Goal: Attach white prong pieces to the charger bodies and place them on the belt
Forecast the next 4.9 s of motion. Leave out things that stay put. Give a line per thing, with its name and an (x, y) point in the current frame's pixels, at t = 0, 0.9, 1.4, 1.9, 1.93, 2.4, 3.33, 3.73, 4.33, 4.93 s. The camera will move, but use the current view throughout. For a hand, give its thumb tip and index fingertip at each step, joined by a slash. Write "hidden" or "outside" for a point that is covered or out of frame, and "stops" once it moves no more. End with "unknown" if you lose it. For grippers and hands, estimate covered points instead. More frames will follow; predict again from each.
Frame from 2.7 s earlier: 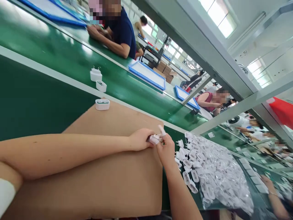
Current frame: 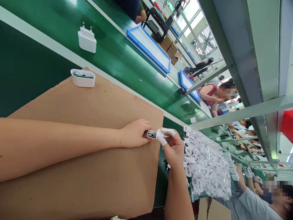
white charger body: (151, 134) (148, 135) (146, 135) (146, 135) (146, 135) (150, 140) (173, 152) (171, 159) (168, 157) (173, 145)
white prong piece: (159, 134) (156, 133) (150, 134) (151, 134) (151, 134) (155, 136) (183, 138) (187, 145) (181, 141) (178, 133)
left hand: (151, 139)/(150, 138) (151, 140)/(149, 138) (151, 139)/(147, 139) (151, 139)/(147, 139) (151, 139)/(146, 139) (152, 140)/(151, 137) (155, 153)/(169, 132) (157, 160)/(173, 146) (157, 167)/(170, 150) (163, 141)/(159, 128)
right hand: (159, 136)/(161, 131) (161, 131)/(158, 128) (160, 135)/(153, 129) (161, 136)/(153, 137) (161, 137)/(154, 139) (159, 139)/(154, 139) (161, 152)/(170, 139) (166, 159)/(177, 147) (162, 159)/(168, 144) (155, 144)/(161, 128)

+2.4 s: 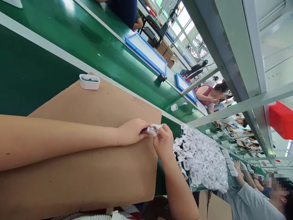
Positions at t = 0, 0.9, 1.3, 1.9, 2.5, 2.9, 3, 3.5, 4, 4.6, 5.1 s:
white charger body: (149, 130) (168, 138) (167, 145) (165, 146) (167, 133) (144, 83) (142, 82) (121, 69) (83, 46) stops
white prong piece: (153, 130) (175, 126) (179, 130) (175, 130) (172, 123) (146, 78) (144, 77) (137, 72) (130, 65) stops
white charger body: (174, 108) (174, 108) (174, 108) (174, 108) (174, 108) (174, 108) (174, 108) (157, 87) (160, 129) (154, 130) (148, 129)
white prong piece: hidden hidden hidden hidden hidden (179, 147) (180, 146) (182, 139) (181, 132) (163, 132) (154, 127)
left hand: (151, 135)/(150, 133) (154, 143)/(165, 125) (155, 148)/(169, 135) (156, 154)/(167, 139) (161, 133)/(157, 124) (142, 79)/(138, 77) (143, 75)/(137, 77) (151, 87)/(144, 79) (155, 129)/(155, 126) (152, 134)/(150, 133) (152, 135)/(148, 135)
right hand: (158, 135)/(153, 135) (159, 144)/(167, 130) (164, 149)/(172, 135) (160, 149)/(165, 136) (154, 138)/(159, 124) (173, 148)/(174, 140) (174, 146)/(173, 141) (172, 138)/(171, 136) (171, 129)/(171, 125) (158, 133)/(158, 131) (158, 134)/(153, 128)

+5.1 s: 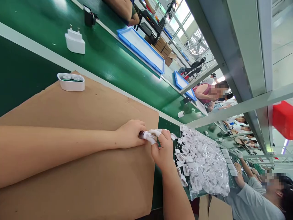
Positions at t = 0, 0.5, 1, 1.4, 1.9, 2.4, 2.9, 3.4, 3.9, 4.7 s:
white charger body: (143, 135) (143, 135) (142, 135) (143, 134) (147, 136) (142, 88) (115, 73) stops
white prong piece: (148, 135) (147, 134) (145, 135) (145, 132) (153, 136) (144, 84) (117, 66) stops
white charger body: (181, 114) (181, 114) (181, 114) (181, 114) (181, 114) (181, 114) (154, 95) (140, 125) (139, 129) (139, 132)
white prong piece: hidden hidden hidden hidden hidden (178, 138) (161, 147) (158, 143) (151, 135) (151, 138)
left hand: (148, 140)/(143, 140) (148, 140)/(142, 140) (147, 141)/(141, 139) (147, 142)/(141, 140) (150, 139)/(146, 135) (148, 88)/(139, 86) (159, 101)/(155, 96) (145, 130)/(147, 125) (141, 134)/(142, 132) (139, 137)/(147, 125)
right hand: (155, 139)/(149, 133) (158, 138)/(151, 140) (157, 136)/(151, 137) (157, 138)/(151, 141) (156, 137)/(155, 131) (170, 136)/(169, 134) (146, 145)/(149, 135) (152, 144)/(152, 131) (148, 138)/(151, 130) (154, 142)/(151, 135)

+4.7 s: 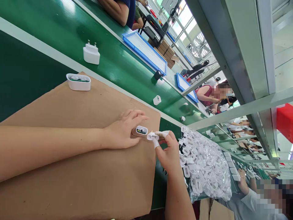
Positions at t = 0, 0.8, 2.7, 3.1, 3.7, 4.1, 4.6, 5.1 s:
white charger body: (141, 131) (140, 133) (139, 88) (79, 46) stops
white prong piece: (152, 137) (142, 132) (144, 85) (120, 67) stops
white charger body: (157, 100) (157, 100) (157, 100) (152, 114) (145, 138) (145, 139) (141, 138) (141, 137)
white prong piece: hidden hidden (167, 143) (169, 142) (160, 142) (153, 138) (145, 138) (145, 136)
left hand: (141, 136)/(149, 124) (142, 137)/(139, 135) (141, 87)/(136, 75) unknown
right hand: (155, 142)/(152, 135) (151, 137)/(146, 128) (163, 142)/(164, 131) (170, 138)/(169, 134) (158, 145)/(159, 137) (159, 143)/(153, 136) (156, 145)/(147, 138) (155, 145)/(151, 147)

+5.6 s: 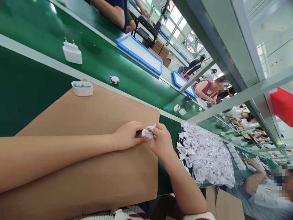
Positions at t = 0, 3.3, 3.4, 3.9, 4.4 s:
white prong piece: (148, 131) (114, 45) stops
white charger body: (176, 108) (176, 108) (176, 108) (160, 101) (146, 130)
white prong piece: hidden (232, 147) (223, 145) (181, 131) (157, 128)
left hand: (148, 139)/(145, 136) (154, 85)/(147, 81) (153, 90)/(145, 83) (149, 101)/(145, 97) (145, 136)/(143, 134)
right hand: (154, 139)/(152, 141) (222, 140)/(225, 140) (212, 140)/(211, 137) (180, 127)/(177, 124) (153, 129)/(154, 126)

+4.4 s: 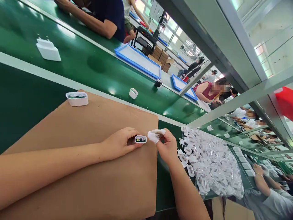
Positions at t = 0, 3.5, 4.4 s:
white charger body: (140, 140) (127, 86) (127, 86)
white prong piece: (152, 136) (128, 80) (128, 80)
white charger body: (133, 94) (135, 134) (137, 141)
white prong piece: hidden (165, 131) (143, 140)
left hand: (142, 144)/(140, 142) (142, 141)/(133, 139) (144, 145)/(138, 145)
right hand: (150, 137)/(150, 133) (164, 129)/(161, 129) (147, 140)/(143, 138)

